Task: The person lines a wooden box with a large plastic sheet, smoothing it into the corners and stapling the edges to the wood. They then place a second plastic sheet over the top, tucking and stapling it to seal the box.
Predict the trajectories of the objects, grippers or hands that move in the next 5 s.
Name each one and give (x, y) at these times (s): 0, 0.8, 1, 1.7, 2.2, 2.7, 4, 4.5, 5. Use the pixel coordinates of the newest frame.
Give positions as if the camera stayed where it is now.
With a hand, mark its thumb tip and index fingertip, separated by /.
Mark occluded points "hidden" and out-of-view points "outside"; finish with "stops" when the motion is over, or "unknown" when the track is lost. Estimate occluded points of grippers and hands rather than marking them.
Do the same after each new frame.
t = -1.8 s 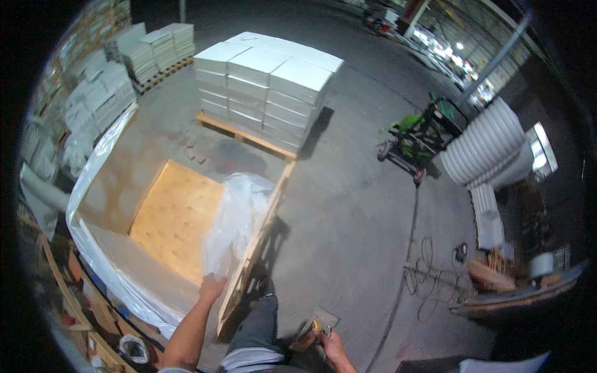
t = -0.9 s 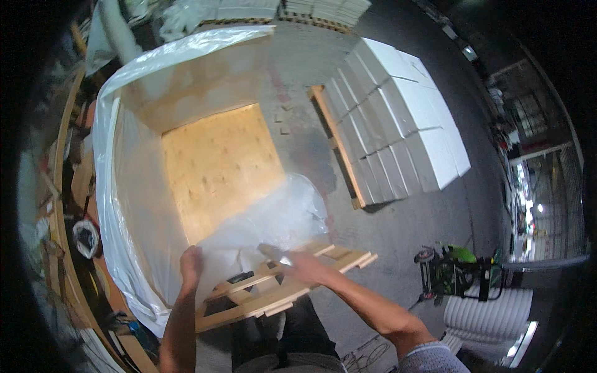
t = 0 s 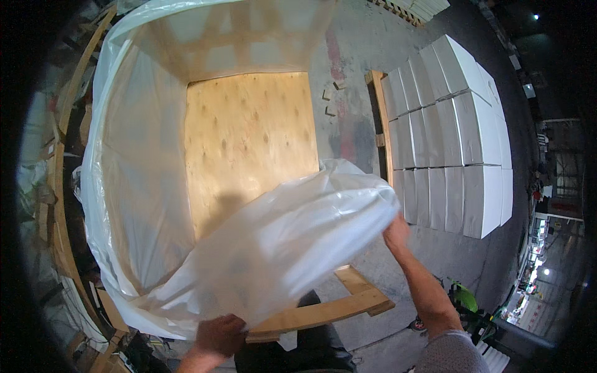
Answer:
large translucent plastic sheet: (261, 252) (274, 275) (271, 279) (260, 281) (244, 270) (249, 283) (266, 287) (268, 281) (272, 280)
metal staple gun with yellow handle: hidden hidden hidden (376, 244) (317, 249) (344, 245) (320, 253) (328, 248) (334, 247)
left hand: (245, 333)/(241, 329) (299, 333)/(295, 316) (314, 331)/(314, 313) (320, 353)/(331, 336) (277, 264)/(275, 261) (302, 272)/(297, 268) (231, 259)/(223, 256) (311, 262)/(306, 256) (320, 261)/(314, 255)
right hand: (388, 222)/(391, 214) (409, 360)/(421, 354) outside/(412, 370) (379, 255)/(383, 249) (320, 254)/(326, 251) (346, 251)/(353, 248) (317, 260)/(324, 254) (326, 256)/(334, 252) (332, 250)/(341, 251)

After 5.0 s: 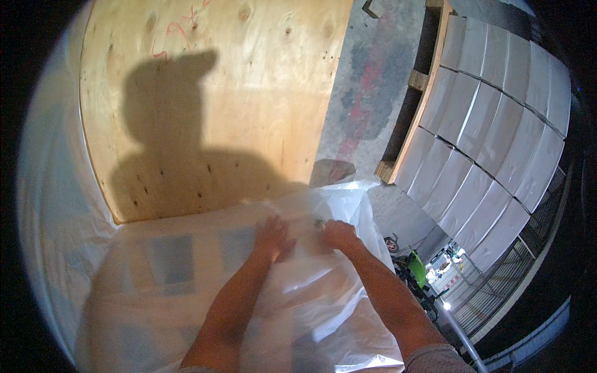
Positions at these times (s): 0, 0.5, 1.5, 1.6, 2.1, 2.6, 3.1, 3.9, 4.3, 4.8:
large translucent plastic sheet: (224, 266) (218, 267) (203, 286) (202, 287) (135, 295) (132, 328) (120, 319) (106, 295) (109, 322) (102, 350)
metal staple gun with yellow handle: (321, 226) (322, 228) (233, 232) (231, 232) (213, 224) (151, 235) (160, 236) (147, 236) (122, 286) (128, 301)
left hand: (295, 241)/(285, 223) (295, 245)/(288, 227) (199, 239)/(186, 223) (200, 239)/(187, 223) (179, 266)/(166, 252) (153, 364)/(135, 345) outside outside outside outside
right hand: (319, 233)/(329, 232) (304, 211)/(311, 215) (217, 221)/(222, 217) (216, 222)/(221, 218) (199, 224)/(213, 220) (149, 245)/(155, 232) (145, 238)/(160, 232) (131, 236)/(140, 231) (113, 288)/(132, 280) (122, 314)/(131, 294)

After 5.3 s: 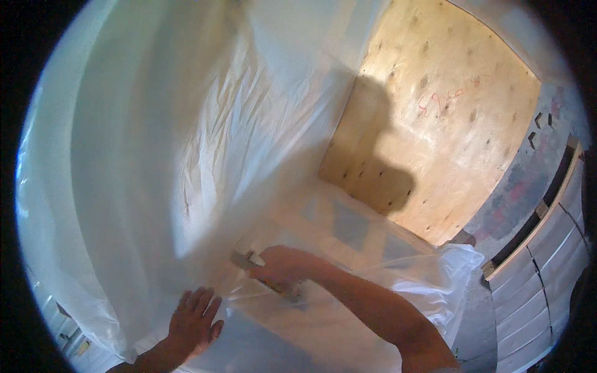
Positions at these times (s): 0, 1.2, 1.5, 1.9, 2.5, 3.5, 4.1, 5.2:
large translucent plastic sheet: (229, 242) (350, 311) (367, 315) (371, 323) (369, 326) (362, 298) (340, 290) (314, 283)
metal staple gun with yellow handle: (266, 275) (449, 316) (455, 331) (444, 342) (446, 361) (444, 314) (433, 297) (356, 336)
left hand: (220, 323)/(216, 301) outside/(391, 362) outside/(393, 368) outside outside outside stops
right hand: (250, 272)/(272, 272) (448, 321)/(448, 318) (455, 332)/(454, 328) (454, 350)/(447, 340) (453, 367)/(451, 360) (444, 305)/(443, 307) (425, 296)/(431, 300) (347, 348)/(365, 339)

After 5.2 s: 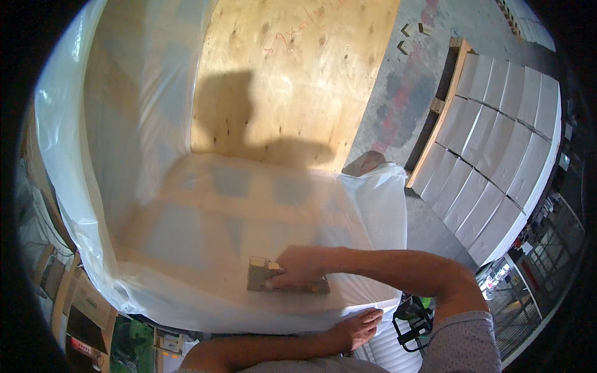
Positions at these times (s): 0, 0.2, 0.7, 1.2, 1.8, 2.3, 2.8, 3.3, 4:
large translucent plastic sheet: (219, 247) (223, 242) (268, 249) (279, 254) (328, 285) (304, 220) (324, 213) (326, 236) (291, 236)
metal staple gun with yellow handle: (275, 277) (275, 270) (405, 301) (420, 240) (349, 274) (319, 298) (262, 314) (301, 307) (265, 276)
left hand: (367, 339)/(370, 328) (365, 336)/(370, 325) (361, 334)/(368, 325) (360, 333)/(366, 325) (333, 345)/(333, 339) (266, 260)/(267, 241) (304, 246)/(292, 226) (303, 282)/(296, 280) (260, 319)/(253, 314)
right hand: (271, 292)/(290, 278) (273, 282)/(291, 270) (389, 295)/(403, 294) (417, 249)/(413, 248) (352, 268)/(349, 270) (317, 301)/(311, 299) (261, 313)/(259, 315) (298, 309)/(297, 308) (252, 288)/(254, 283)

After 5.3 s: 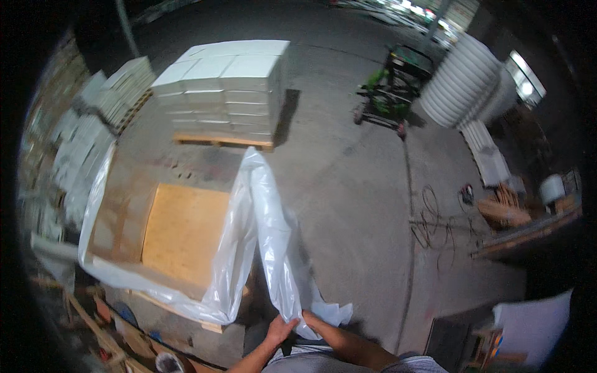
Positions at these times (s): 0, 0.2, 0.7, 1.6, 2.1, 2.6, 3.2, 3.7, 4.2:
large translucent plastic sheet: (247, 242) (245, 256) (236, 278) (220, 295) (201, 295) (192, 291) (187, 293) (188, 292) (207, 297)
metal staple gun with yellow handle: (293, 322) (287, 335) (251, 345) (205, 337) (178, 318) (153, 307) (160, 308) (160, 305) outside
left hand: (296, 318)/(292, 316) (273, 326)/(273, 328) (238, 346)/(237, 343) (199, 359)/(198, 350) (168, 315)/(170, 311) (152, 285)/(153, 278) (156, 278)/(164, 276) (154, 281)/(162, 265) (181, 293)/(182, 279)
right hand: (295, 323)/(297, 319) (280, 325)/(283, 324) (248, 344)/(250, 344) (196, 341)/(197, 342) (177, 315)/(170, 316) (154, 305)/(148, 305) (171, 314)/(165, 306) (172, 313)/(164, 304) outside

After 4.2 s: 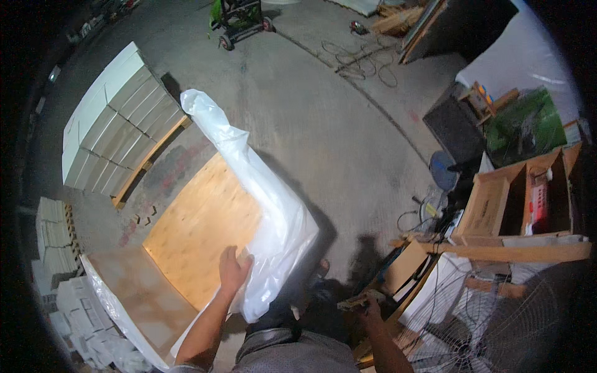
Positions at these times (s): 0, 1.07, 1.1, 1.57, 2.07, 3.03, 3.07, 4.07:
large translucent plastic sheet: (271, 233) (272, 226) (273, 225) (278, 203) (277, 206) (288, 229) (286, 226) (278, 218)
metal staple gun with yellow handle: (356, 302) (398, 242) (397, 242) (398, 213) (405, 194) (376, 152) (376, 153) (379, 161)
left hand: (251, 258)/(238, 249) (264, 244)/(267, 248) (269, 241)/(272, 247) (310, 225)/(304, 225) (323, 222)/(302, 218) (310, 232)/(303, 233) (307, 230)/(301, 231) (307, 224)/(304, 228)
right hand: (363, 296)/(358, 296) (399, 237)/(400, 240) (399, 233)/(400, 237) (398, 205)/(399, 211) (394, 187)/(396, 193) (371, 149)/(377, 151) (371, 150)/(377, 152) (376, 161)/(383, 162)

